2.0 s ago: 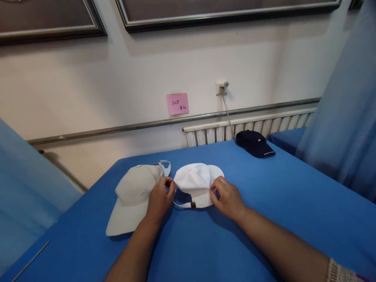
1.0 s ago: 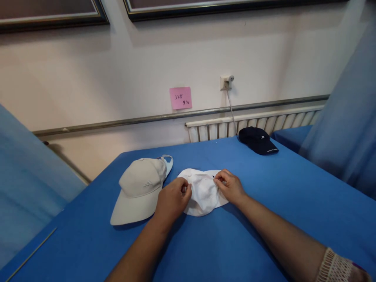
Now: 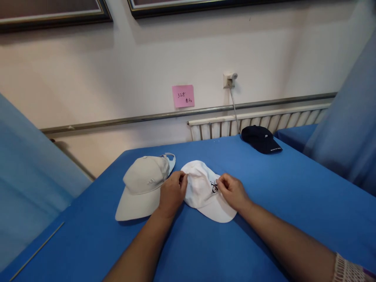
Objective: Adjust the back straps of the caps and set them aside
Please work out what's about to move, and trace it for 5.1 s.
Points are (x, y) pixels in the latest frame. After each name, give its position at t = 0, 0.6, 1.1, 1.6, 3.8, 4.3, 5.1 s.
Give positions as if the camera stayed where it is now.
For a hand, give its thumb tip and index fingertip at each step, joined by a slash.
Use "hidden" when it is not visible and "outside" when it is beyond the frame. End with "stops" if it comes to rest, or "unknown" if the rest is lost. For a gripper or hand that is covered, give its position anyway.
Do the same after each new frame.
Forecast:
white cap with black logo: (205, 190) (207, 192) (202, 189) (203, 185) hidden hidden (302, 168)
left hand: (186, 177)/(186, 178) (186, 178)/(182, 182) (183, 177)/(182, 180) (182, 176)/(181, 179) (200, 189)/(200, 190) (200, 189)/(200, 190) (200, 193)/(202, 193)
right hand: (219, 181)/(220, 186) (230, 180)/(232, 183) (226, 180)/(229, 179) (228, 179)/(227, 181) unknown

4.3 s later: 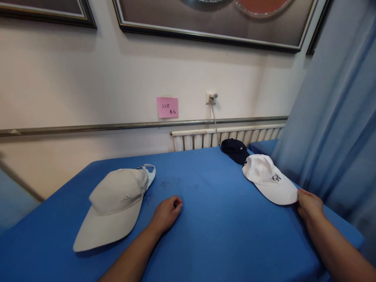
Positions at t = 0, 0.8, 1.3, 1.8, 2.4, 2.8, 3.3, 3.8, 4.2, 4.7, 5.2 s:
beige cap: (115, 204) (115, 204) (120, 201) (122, 201) (155, 188) (191, 208) (190, 202) (193, 186) (194, 184) (189, 180) (190, 180)
left hand: (182, 205)/(182, 207) (183, 209)/(184, 210) (134, 188)/(108, 182) (120, 189)/(111, 188) (152, 191)/(139, 176) (179, 205)/(180, 192) (184, 215)/(184, 194) (181, 200)/(180, 183) (198, 220)/(206, 212) (194, 212)/(201, 205) (198, 219)/(204, 210)

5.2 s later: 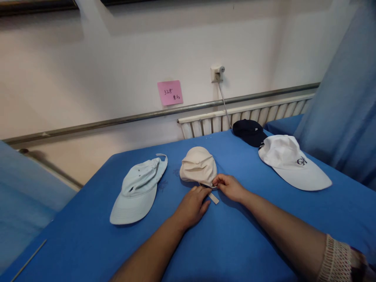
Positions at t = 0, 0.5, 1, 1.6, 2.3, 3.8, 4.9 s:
left hand: (209, 203)/(214, 194) (211, 200)/(215, 197) (207, 197)/(209, 198) (201, 189)/(200, 191) (206, 196)/(208, 198) (204, 192)/(204, 194) (201, 191)/(203, 191)
right hand: (217, 185)/(213, 185) (215, 190)/(213, 188) (217, 186)/(216, 188) (214, 182)/(213, 176) (211, 190)/(213, 185) (209, 199)/(207, 191) (213, 193)/(212, 189)

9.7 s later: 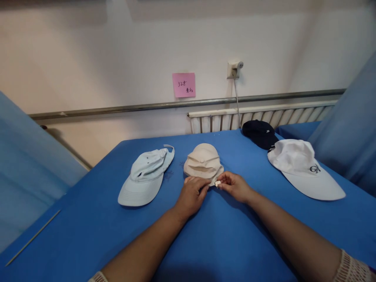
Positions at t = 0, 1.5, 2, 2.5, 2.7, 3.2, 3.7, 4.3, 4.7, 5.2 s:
left hand: (208, 187)/(213, 183) (211, 187)/(213, 184) (211, 187)/(212, 184) (210, 185)/(211, 184) (208, 184)/(209, 182) (210, 185)/(211, 185) (209, 186)/(211, 186) (206, 184)/(208, 183) stops

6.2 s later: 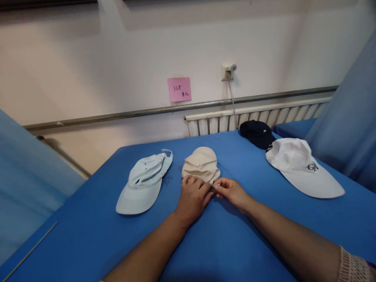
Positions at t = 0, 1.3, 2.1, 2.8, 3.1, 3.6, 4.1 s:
left hand: (213, 192)/(211, 190) (209, 190)/(207, 186) (210, 190)/(211, 187) (204, 187)/(207, 185) (204, 187)/(206, 188) (203, 188)/(205, 187) (201, 187)/(204, 183)
right hand: (213, 185)/(214, 190) (214, 190)/(213, 184) (211, 191)/(210, 188) (212, 188)/(212, 189) (212, 187)/(212, 190) (219, 178)/(219, 179) (215, 182)/(217, 182)

